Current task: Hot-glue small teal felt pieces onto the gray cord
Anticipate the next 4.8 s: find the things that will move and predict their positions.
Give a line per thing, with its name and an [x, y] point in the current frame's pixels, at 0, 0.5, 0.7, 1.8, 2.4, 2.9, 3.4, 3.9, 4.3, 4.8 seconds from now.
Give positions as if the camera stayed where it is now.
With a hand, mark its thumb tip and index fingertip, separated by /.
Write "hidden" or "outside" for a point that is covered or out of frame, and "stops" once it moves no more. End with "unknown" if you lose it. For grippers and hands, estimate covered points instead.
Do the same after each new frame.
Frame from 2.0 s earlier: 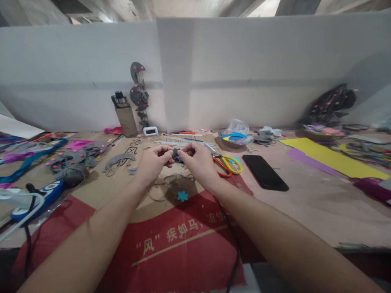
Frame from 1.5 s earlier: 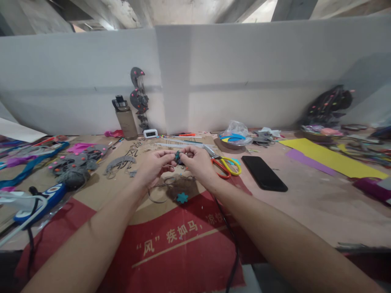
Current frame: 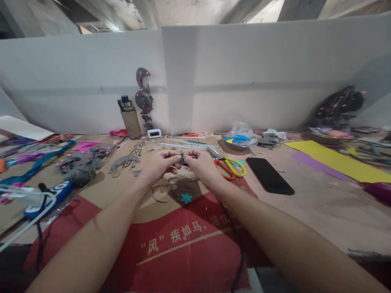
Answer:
small teal felt star: [182, 156] [179, 156] [180, 154] [179, 159] [166, 147] [161, 144] [156, 142] stops
blue hot glue gun: hidden [185, 163] [185, 163] hidden [191, 162] [198, 141] [192, 142] [185, 145] stops
left hand: [183, 157]/[182, 158] [180, 155]/[178, 155] [181, 156]/[178, 154] [181, 158]/[177, 160] [166, 149]/[163, 148] [162, 146]/[158, 146] stops
right hand: [183, 157]/[184, 159] [182, 155]/[182, 156] [184, 154]/[184, 155] [182, 161]/[181, 159] [194, 166]/[201, 167] [196, 153]/[196, 149] unknown

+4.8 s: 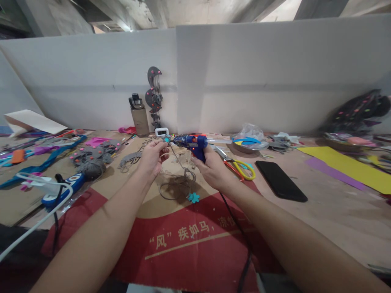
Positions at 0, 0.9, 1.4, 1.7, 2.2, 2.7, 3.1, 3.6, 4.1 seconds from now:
small teal felt star: [167, 140] [165, 140] [173, 143] [180, 146] [183, 149] [184, 149] [185, 151] stops
blue hot glue gun: [195, 144] [202, 143] [197, 160] [195, 160] [191, 160] stops
left hand: [170, 143]/[164, 143] [167, 144]/[163, 142] [177, 147]/[169, 148] [183, 151]/[176, 151] [187, 154]/[183, 148] [189, 153]/[185, 151] [191, 154]/[191, 154] [193, 153]/[191, 157] [190, 155]/[190, 160]
right hand: [193, 156]/[191, 144] [199, 154]/[196, 151] [198, 153]/[201, 155] [183, 159]/[188, 149] [192, 148]/[192, 154] [192, 147]/[192, 156] [192, 147]/[190, 157] stops

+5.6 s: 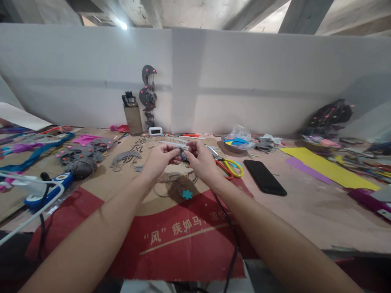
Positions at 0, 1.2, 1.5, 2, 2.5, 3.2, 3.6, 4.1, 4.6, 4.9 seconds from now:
right hand: [185, 152]/[186, 146] [186, 153]/[180, 152] [185, 154]/[180, 153] [186, 152]/[184, 152] [184, 152]/[183, 156] [187, 150]/[187, 151] stops

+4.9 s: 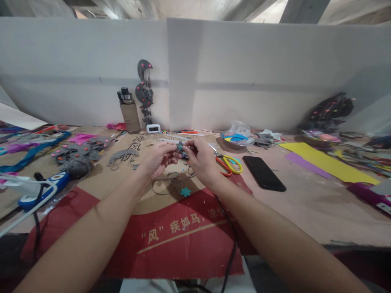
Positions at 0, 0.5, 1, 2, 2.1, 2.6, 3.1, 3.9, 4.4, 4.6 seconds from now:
small teal felt star: [180, 147] [176, 149] [176, 146] [176, 144] [175, 144] [179, 151] [179, 150] [165, 138] [159, 136] [157, 136]
blue hot glue gun: hidden [182, 156] [182, 156] [182, 156] [182, 156] [182, 156] [182, 156] [191, 157] [196, 132] [190, 136]
left hand: [178, 146]/[180, 146] [176, 143]/[175, 146] [175, 146]/[174, 141] [177, 146]/[173, 142] [178, 147]/[173, 144] [180, 148]/[180, 145] [179, 147]/[176, 147] [167, 138]/[163, 139] [163, 139]/[158, 141] [161, 139]/[156, 141]
right hand: [185, 147]/[184, 148] [182, 150]/[181, 148] [185, 148]/[184, 149] [181, 152]/[180, 153] [180, 152]/[180, 153] [184, 150]/[184, 150] [184, 148]/[183, 153] [194, 164]/[196, 163] [193, 146]/[192, 138] [187, 147]/[186, 141]

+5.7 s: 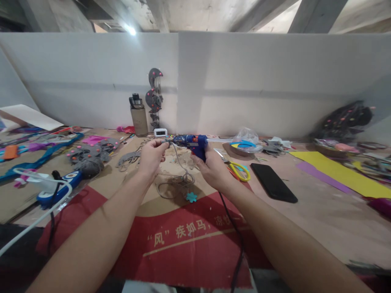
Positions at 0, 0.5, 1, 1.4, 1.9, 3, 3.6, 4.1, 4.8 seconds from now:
small teal felt star: [167, 141] [168, 141] [163, 138] [175, 143] [180, 147] [185, 151] stops
blue hot glue gun: [196, 144] [196, 144] [203, 140] [203, 158] hidden hidden hidden hidden hidden
left hand: [171, 144]/[167, 144] [171, 144]/[168, 145] [166, 141]/[163, 140] [177, 144]/[173, 145] [181, 148]/[180, 148] [186, 153]/[187, 152] [189, 153]/[190, 155] [188, 153]/[188, 154] [186, 152]/[187, 154]
right hand: [195, 155]/[193, 139] [194, 155]/[192, 143] [199, 150]/[198, 147] [202, 160]/[209, 161] [187, 155]/[189, 149] [191, 148]/[191, 155] [193, 148]/[192, 156] [189, 150]/[190, 159] [189, 152]/[190, 159]

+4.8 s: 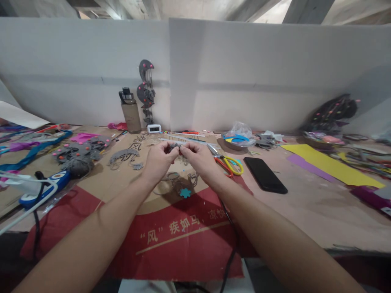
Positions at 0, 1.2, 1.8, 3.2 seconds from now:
right hand: [182, 148]/[183, 155] [184, 147]/[186, 147] [183, 149]/[185, 152] [185, 150]/[187, 154]

